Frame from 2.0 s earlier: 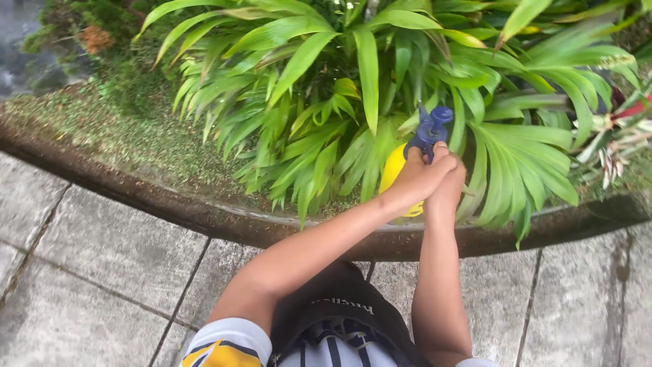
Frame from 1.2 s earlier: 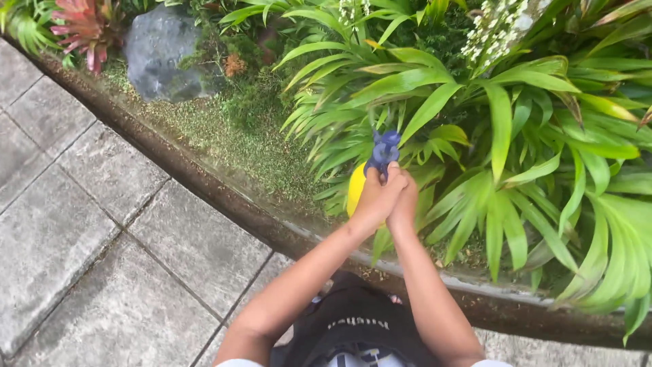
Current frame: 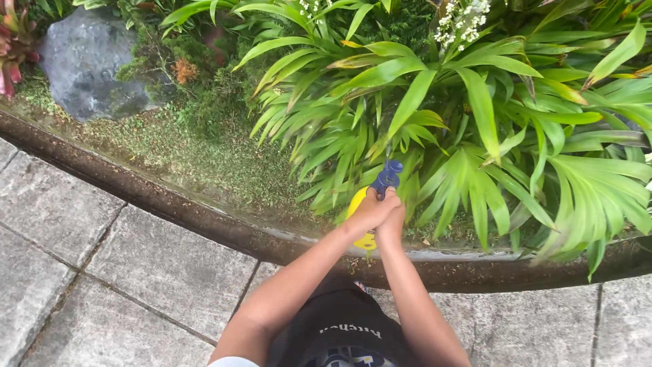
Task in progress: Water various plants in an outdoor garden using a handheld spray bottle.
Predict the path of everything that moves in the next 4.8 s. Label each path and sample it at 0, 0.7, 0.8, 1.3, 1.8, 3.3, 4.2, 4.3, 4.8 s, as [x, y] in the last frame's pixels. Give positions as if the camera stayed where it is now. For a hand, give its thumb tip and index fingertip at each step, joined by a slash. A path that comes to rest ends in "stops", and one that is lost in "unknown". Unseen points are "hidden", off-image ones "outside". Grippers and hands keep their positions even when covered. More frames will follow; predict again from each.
yellow spray bottle with blue nozzle: [375, 201] [334, 186] [334, 181] [349, 157] [304, 156] [248, 154] [341, 176] [345, 174] [298, 155]
left hand: [397, 195]/[384, 192] [354, 171]/[343, 176] [355, 168]/[345, 172] [373, 160]/[370, 151] [325, 146]/[319, 151] [259, 136]/[264, 144] [356, 181]/[353, 174] [359, 179]/[354, 175] [312, 150]/[312, 150]
right hand: [391, 187]/[376, 193] [348, 168]/[340, 179] [352, 162]/[343, 173] [374, 150]/[358, 160] [327, 139]/[316, 148] [262, 137]/[255, 148] [360, 170]/[348, 176] [362, 166]/[351, 171] [309, 139]/[303, 150]

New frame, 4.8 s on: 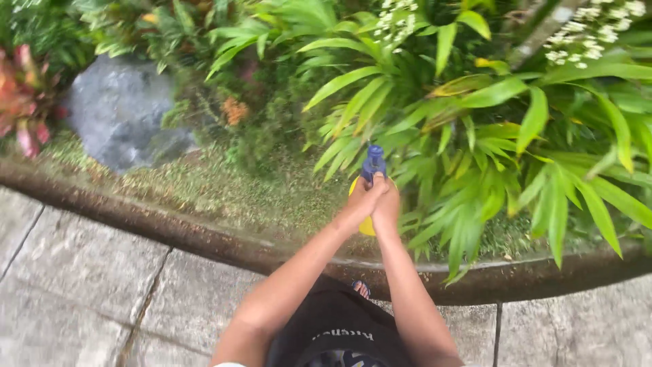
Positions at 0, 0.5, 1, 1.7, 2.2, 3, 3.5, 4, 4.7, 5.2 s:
yellow spray bottle with blue nozzle: [368, 189] [285, 195] [287, 153] [313, 140] [220, 135] [235, 122] [300, 149] [316, 159] [267, 173] [273, 190]
left hand: [387, 185]/[379, 181] [291, 172]/[290, 177] [304, 148]/[302, 147] [329, 148]/[326, 146] [230, 117]/[234, 127] [249, 119]/[250, 122] [315, 152]/[314, 152] [327, 174]/[323, 171] [275, 174]/[276, 173] [287, 186]/[283, 185]
right hand: [380, 172]/[371, 183] [290, 174]/[289, 186] [308, 143]/[300, 155] [330, 136]/[325, 148] [237, 118]/[238, 133] [254, 112]/[250, 126] [323, 142]/[313, 151] [342, 159]/[326, 166] [286, 166]/[277, 171] [288, 176]/[280, 187]

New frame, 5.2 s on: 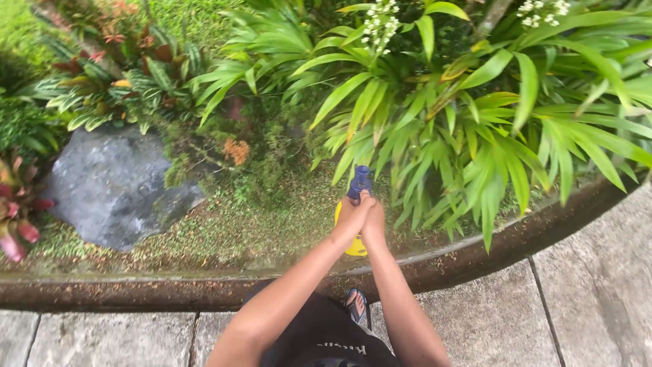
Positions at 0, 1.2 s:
yellow spray bottle with blue nozzle: [354, 209] [215, 237]
left hand: [372, 200]/[361, 202] [230, 225]/[228, 225]
right hand: [365, 190]/[356, 204] [238, 214]/[237, 229]

